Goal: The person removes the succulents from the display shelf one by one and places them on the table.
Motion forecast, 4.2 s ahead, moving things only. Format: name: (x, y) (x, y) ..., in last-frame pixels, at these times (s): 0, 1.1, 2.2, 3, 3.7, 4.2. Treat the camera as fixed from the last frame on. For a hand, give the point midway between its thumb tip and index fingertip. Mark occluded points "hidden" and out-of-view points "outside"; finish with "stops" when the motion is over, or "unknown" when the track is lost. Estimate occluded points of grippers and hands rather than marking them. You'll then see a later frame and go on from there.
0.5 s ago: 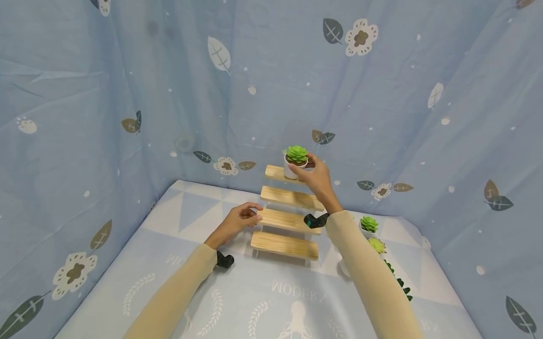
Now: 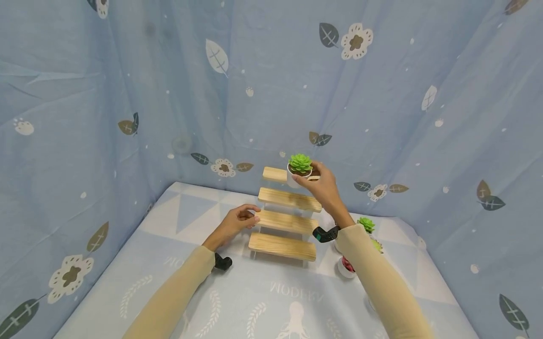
bright green succulent in white pot: (300, 169) (329, 202) (350, 248) (348, 274) (345, 282) (346, 282)
right hand: (297, 168) (326, 200) (349, 244) (346, 270) (343, 281) (343, 281)

